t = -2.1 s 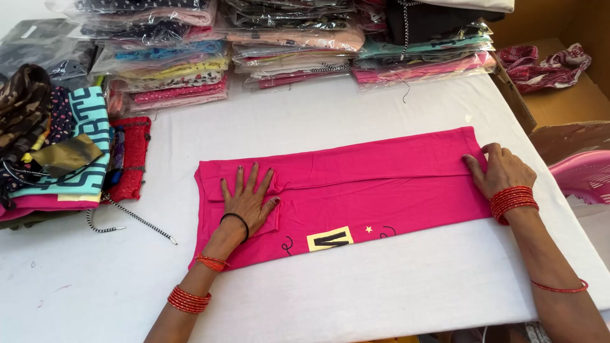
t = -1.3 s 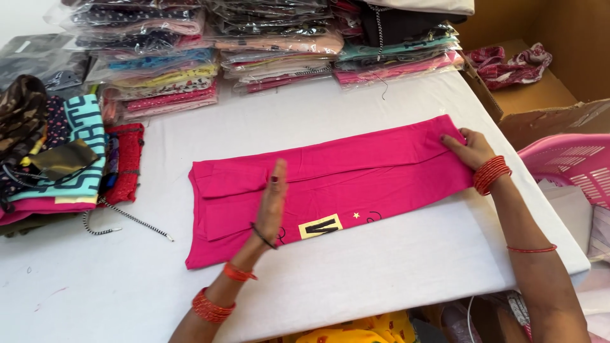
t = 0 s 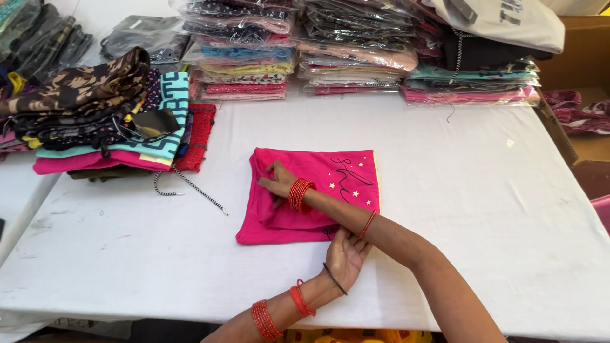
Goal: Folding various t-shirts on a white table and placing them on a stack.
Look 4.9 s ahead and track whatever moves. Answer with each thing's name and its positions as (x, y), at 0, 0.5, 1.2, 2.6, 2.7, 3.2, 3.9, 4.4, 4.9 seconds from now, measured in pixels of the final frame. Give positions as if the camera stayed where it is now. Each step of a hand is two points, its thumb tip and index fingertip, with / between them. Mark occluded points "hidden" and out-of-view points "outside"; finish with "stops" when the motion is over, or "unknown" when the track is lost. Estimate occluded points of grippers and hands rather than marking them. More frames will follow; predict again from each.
pink printed t-shirt: (310, 193) (312, 199) (309, 199) (309, 201) (310, 198) (376, 97) (393, 197) (394, 200) (397, 203)
left hand: (345, 225)/(359, 219) (284, 225)/(280, 211) (236, 229)/(236, 214) (271, 166)/(263, 158) (268, 161)/(265, 151) (304, 108)/(306, 105) (329, 232)/(336, 224) (333, 241)/(331, 218) (322, 193)/(322, 185)
right hand: (259, 182)/(270, 169) (345, 196)/(349, 190) (378, 235)/(359, 213) (362, 167)/(370, 161) (364, 160)/(370, 155) (444, 113)/(453, 102) (484, 235)/(479, 232) (436, 236)/(435, 198) (431, 199)/(428, 171)

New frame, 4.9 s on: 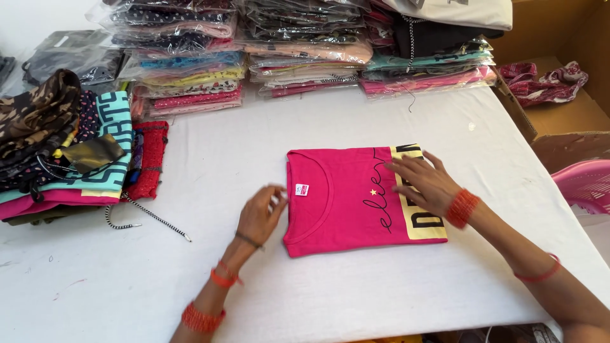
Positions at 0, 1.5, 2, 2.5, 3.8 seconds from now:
pink printed t-shirt: (362, 198) (356, 200) (357, 195) (351, 193) (351, 193)
left hand: (286, 200)/(285, 192) (284, 151)/(288, 146) (290, 155)/(283, 141) (333, 168)/(327, 146) (325, 236)/(323, 203)
right hand: (393, 190)/(387, 163) (391, 151)/(396, 149) (377, 165)/(375, 150) (357, 180)/(360, 149) (404, 221)/(399, 191)

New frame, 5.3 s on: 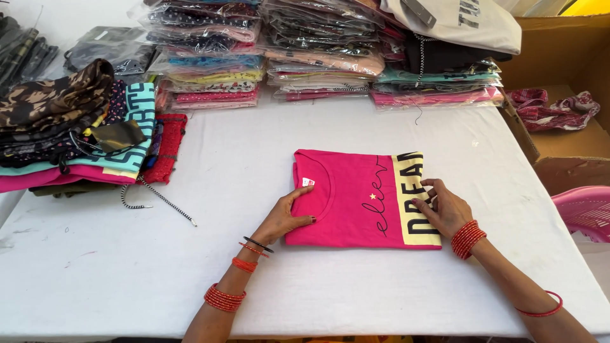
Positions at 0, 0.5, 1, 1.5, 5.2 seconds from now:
pink printed t-shirt: (362, 200) (366, 197) (340, 207) (340, 214) outside
left hand: (318, 222)/(313, 188) (322, 227)/(322, 188) (290, 239)/(292, 197) (293, 244)/(293, 196) (126, 317)/(108, 301)
right hand: (414, 202)/(426, 185) (414, 205)/(412, 179) (392, 209)/(386, 181) (402, 232)/(404, 195) (443, 144)/(447, 127)

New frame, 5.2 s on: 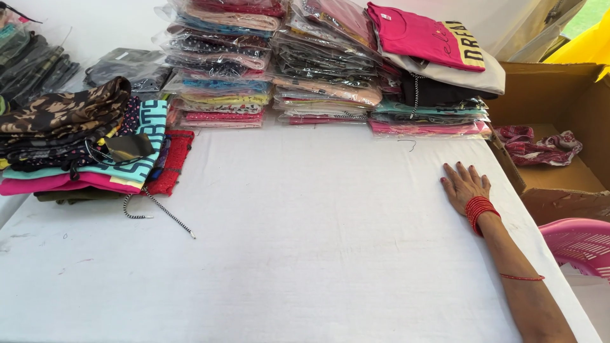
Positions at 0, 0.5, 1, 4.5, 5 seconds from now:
green panda-print shirt: hidden (184, 210) (295, 247) (346, 117) (409, 101)
left hand: (117, 341)/(101, 323) (268, 204)/(250, 179) (303, 222)/(303, 199) unknown
right hand: (442, 181)/(445, 165) (442, 180)/(446, 165) (444, 186)/(448, 171) (466, 51)/(476, 32) (599, 40)/(591, 27)

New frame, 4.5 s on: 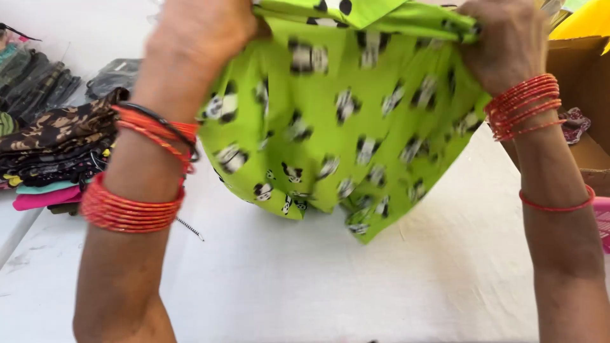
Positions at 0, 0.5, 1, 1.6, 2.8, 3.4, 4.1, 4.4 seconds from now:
green panda-print shirt: (338, 114) (402, 94) (493, 176) (550, 312) (320, 210) (326, 208) (344, 242) (346, 243)
right hand: (455, 41)/(464, 21) (592, 21)/(584, 8) outside/(608, 226) (432, 130)/(442, 112) (414, 252)/(405, 198) (485, 219)/(475, 210) (450, 225)/(441, 199) (414, 191)/(417, 187)

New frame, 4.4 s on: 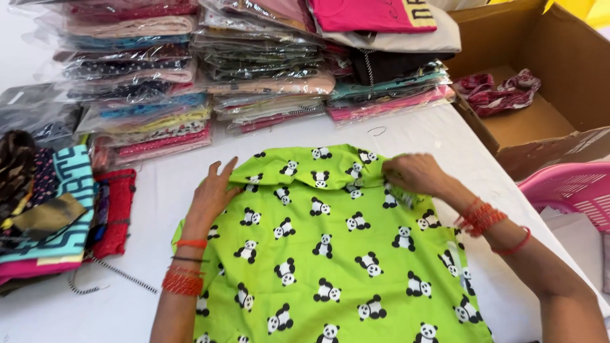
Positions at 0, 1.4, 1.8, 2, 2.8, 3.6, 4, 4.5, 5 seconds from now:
green panda-print shirt: (324, 246) (325, 222) (316, 220) (315, 217) (306, 219) (322, 219) (321, 220) (323, 219) (327, 223)
left hand: (238, 187)/(233, 163) (196, 177)/(188, 177) (205, 201)/(187, 184) (301, 233)/(303, 217) (423, 253)/(417, 243) (484, 287)/(493, 275) (428, 263)/(434, 256) (246, 236)/(232, 220) (193, 225)/(179, 226)
right hand: (384, 179)/(385, 173) (385, 121)/(394, 99) (435, 170)/(440, 161) (432, 199)/(441, 191) (437, 197)/(437, 193) (438, 179)/(439, 171) (437, 178)/(437, 168) (433, 181)/(437, 175) (442, 176)/(447, 164)

